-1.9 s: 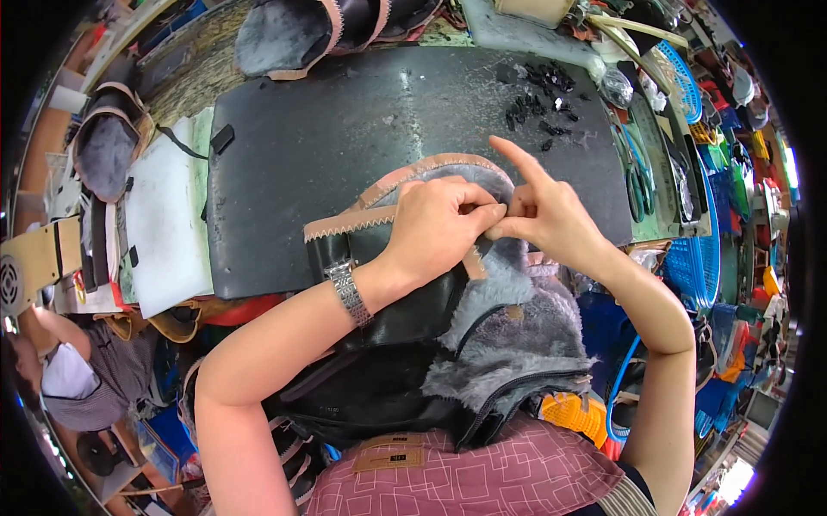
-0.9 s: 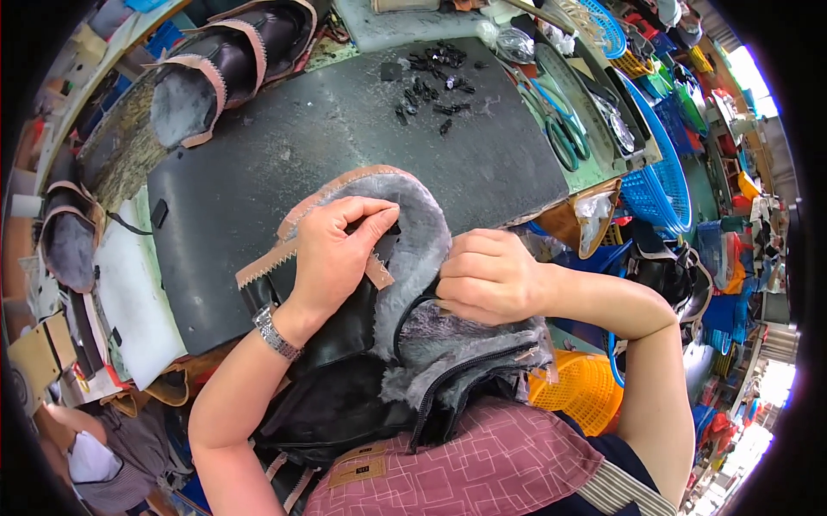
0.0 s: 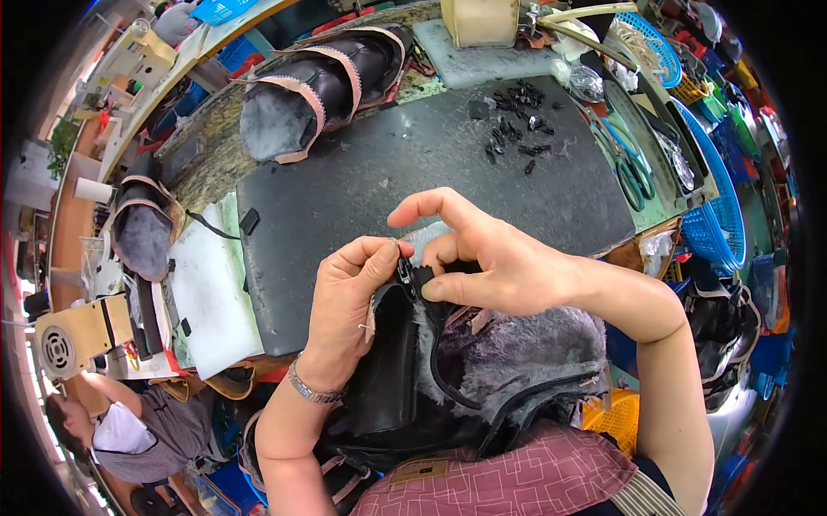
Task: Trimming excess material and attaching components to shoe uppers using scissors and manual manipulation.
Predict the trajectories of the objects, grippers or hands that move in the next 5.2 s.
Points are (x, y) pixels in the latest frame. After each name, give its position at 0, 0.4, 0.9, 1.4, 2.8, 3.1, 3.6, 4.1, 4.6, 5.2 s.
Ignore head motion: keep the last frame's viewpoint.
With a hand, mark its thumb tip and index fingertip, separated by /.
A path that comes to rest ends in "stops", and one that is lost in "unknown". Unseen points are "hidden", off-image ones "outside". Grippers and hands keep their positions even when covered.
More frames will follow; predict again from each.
black fur-lined boot upper: (401, 348) (401, 352) (405, 358) (412, 361) (368, 250) (354, 252) (364, 285) (335, 244) (415, 308) (385, 357)
left hand: (387, 243)/(402, 248) (400, 254)/(411, 257) (408, 272)/(406, 282) (424, 279)/(421, 288) (301, 174)/(310, 181) (340, 316)/(307, 257) (343, 368)/(328, 319) (269, 253)/(272, 230) (400, 214)/(408, 218) (369, 284)/(375, 290)
right hand: (433, 288)/(400, 227) (433, 299)/(397, 227) (437, 293)/(401, 210) (447, 298)/(422, 231) (443, 368)/(416, 371) (432, 243)/(428, 156) (412, 253)/(389, 150) (431, 340)/(426, 327) (434, 283)/(439, 264) (397, 319)/(391, 325)

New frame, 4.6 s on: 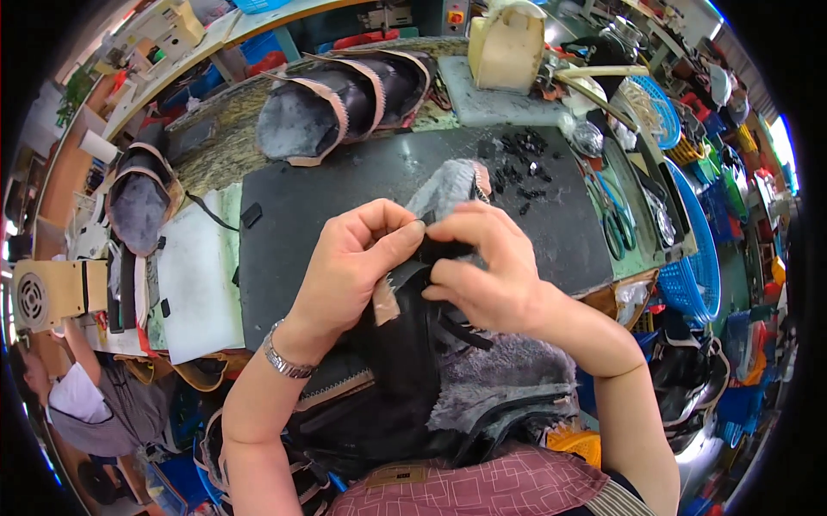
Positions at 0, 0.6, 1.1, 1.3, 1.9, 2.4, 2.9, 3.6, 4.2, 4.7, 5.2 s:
black fur-lined boot upper: (413, 316) (398, 355) (390, 378) (388, 382) (392, 385) (334, 295) (350, 305) (414, 291) (462, 312) (453, 312) (450, 315)
green-handled scissors: (612, 219) (612, 219) (612, 219) (612, 219) (612, 219) (612, 219) (612, 219) (612, 219) (620, 291) (574, 289) (562, 293)
left hand: (414, 229)/(419, 235) (376, 288)/(378, 295) (357, 307)/(355, 321) (352, 313)/(346, 328) (353, 310)/(343, 336) (256, 206)/(270, 211) (356, 379)/(363, 343) (399, 253)/(397, 254) (495, 291)/(502, 277) (480, 274)/(480, 263) (478, 272)/(478, 258)
right hand: (432, 297)/(441, 279) (395, 325)/(392, 328) (368, 333)/(367, 326) (365, 335)/(366, 330) (380, 343)/(372, 351) (410, 371)/(399, 374) (406, 277)/(400, 158) (568, 255)/(565, 233) (620, 303)/(624, 265) (597, 310)/(602, 269) (575, 337)/(600, 292)

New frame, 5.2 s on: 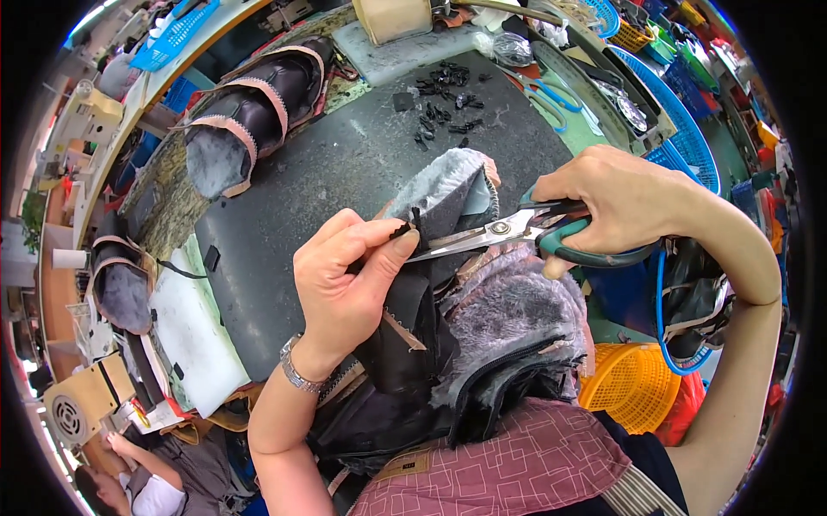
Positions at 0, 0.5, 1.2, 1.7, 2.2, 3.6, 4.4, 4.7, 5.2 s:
black fur-lined boot upper: (416, 286) (416, 286) (378, 306) (221, 151) (217, 193) stops
black fur-lined boot upper: (485, 335) (485, 335) (485, 335) (485, 335) (485, 335) (404, 289) (413, 292) (420, 297) (420, 297)
green-handled scissors: (523, 227) (524, 228) (498, 111) (565, 122) (568, 134) stops
small black zipper slider: hidden hidden hidden hidden hidden (465, 136) (425, 188) (420, 201) hidden
left hand: (410, 238)/(403, 225) (410, 231)/(399, 215) (316, 335)/(315, 336) (210, 128)/(218, 126) (312, 409)/(326, 358) (439, 240)/(430, 226) (417, 211)/(414, 215) (412, 200)/(413, 208) (435, 207)/(434, 203)
right hand: (553, 274)/(571, 211) (544, 269)/(578, 207) (498, 133)/(547, 155) (568, 134)/(589, 127) (516, 368)/(479, 323) (465, 146)/(467, 141) (426, 181)/(413, 172) (423, 204)/(415, 194) (502, 310)/(489, 303)

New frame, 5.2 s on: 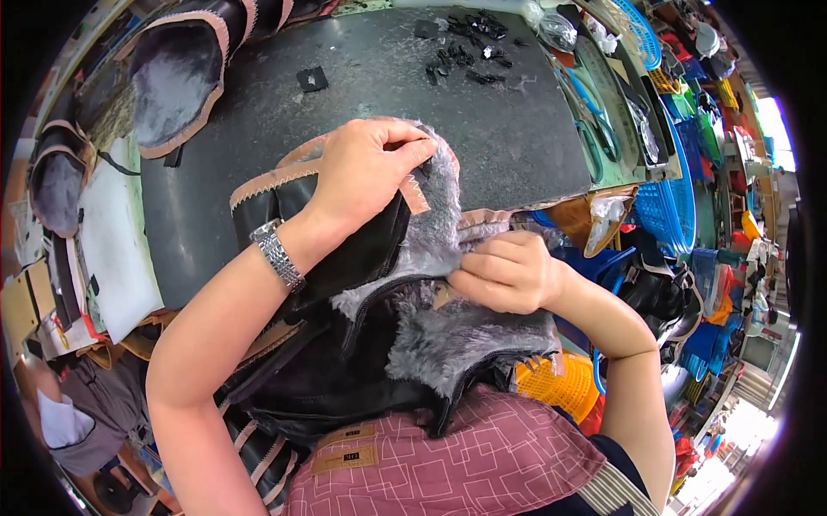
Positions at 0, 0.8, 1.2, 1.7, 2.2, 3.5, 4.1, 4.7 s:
black fur-lined boot upper: (381, 245) (352, 218) (321, 239) (318, 241) (317, 253) (342, 229) (349, 222) (346, 222)
left hand: (431, 147)/(428, 143) (256, 183)/(257, 177) (201, 161)/(241, 152) (234, 166)/(253, 180) (245, 176)/(258, 189) (274, 207)/(276, 214) (278, 219)/(268, 243) (269, 210)/(262, 236)
right hand: (468, 284)/(461, 273) (429, 190)/(449, 168) (296, 214)/(224, 106) (299, 201)/(227, 80) (302, 184)/(209, 74) (327, 259)/(280, 248) (333, 271)/(292, 272) (330, 262)/(291, 261)

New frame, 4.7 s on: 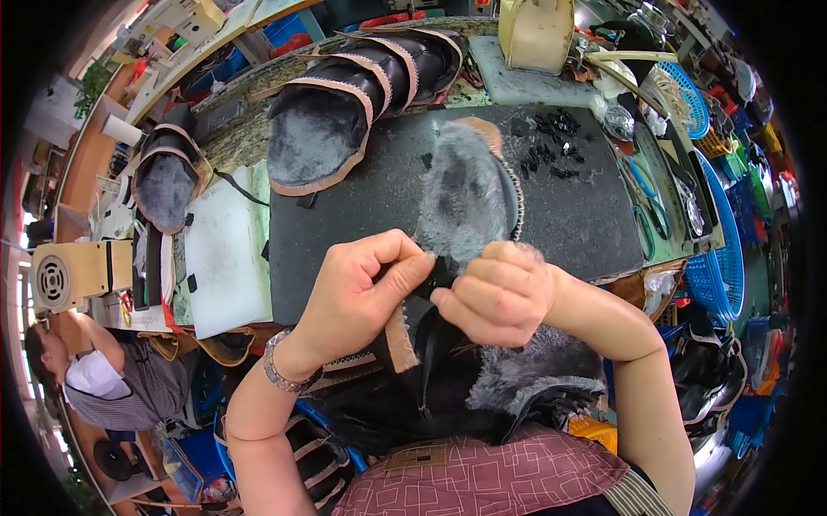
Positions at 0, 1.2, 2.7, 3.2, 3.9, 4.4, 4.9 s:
black fur-lined boot upper: (442, 284) (414, 291) (409, 302) (407, 303) (411, 291) (398, 229) (371, 220)
left hand: (429, 259)/(414, 276) (386, 264)/(379, 275) (388, 293)/(380, 302) (384, 290)/(374, 300) (387, 277)/(358, 292) (374, 157)/(375, 180) (306, 157)/(333, 120)
right hand: (457, 302)/(440, 295) (417, 303)/(406, 301) (419, 325)/(401, 321) (418, 324)/(404, 322) (419, 317)/(403, 309) (432, 293)/(426, 279) (439, 246)/(442, 203)

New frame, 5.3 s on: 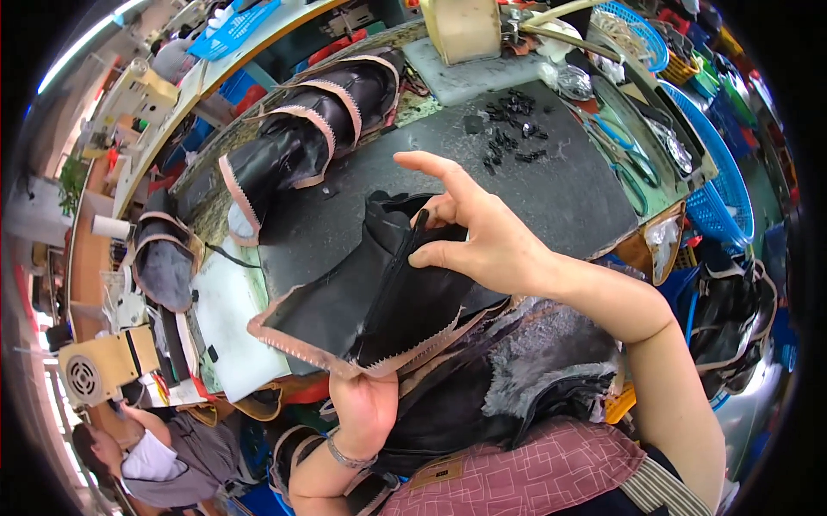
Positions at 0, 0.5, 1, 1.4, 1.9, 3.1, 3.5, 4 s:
black fur-lined boot upper: (375, 290) (370, 284) (457, 269) (475, 275) (475, 271) (440, 274) (180, 260) (272, 182)
green-handled scissors: (623, 168) (623, 168) (631, 174) (580, 184) (601, 225) (564, 183) (640, 138) (634, 169)
left hand: (348, 351)/(355, 318) (311, 329)/(287, 284) (461, 222)/(445, 234) (490, 227)/(482, 220) (479, 223)/(474, 224) (406, 309)/(392, 280) (151, 238)/(123, 225) (246, 128)/(281, 107)
right hand: (427, 256)/(404, 157) (449, 308)/(437, 238) (643, 189)/(645, 177) (596, 221)/(611, 181) (625, 264)/(624, 213) (571, 210)/(608, 223) (645, 151)/(665, 150) (637, 179)/(651, 169)

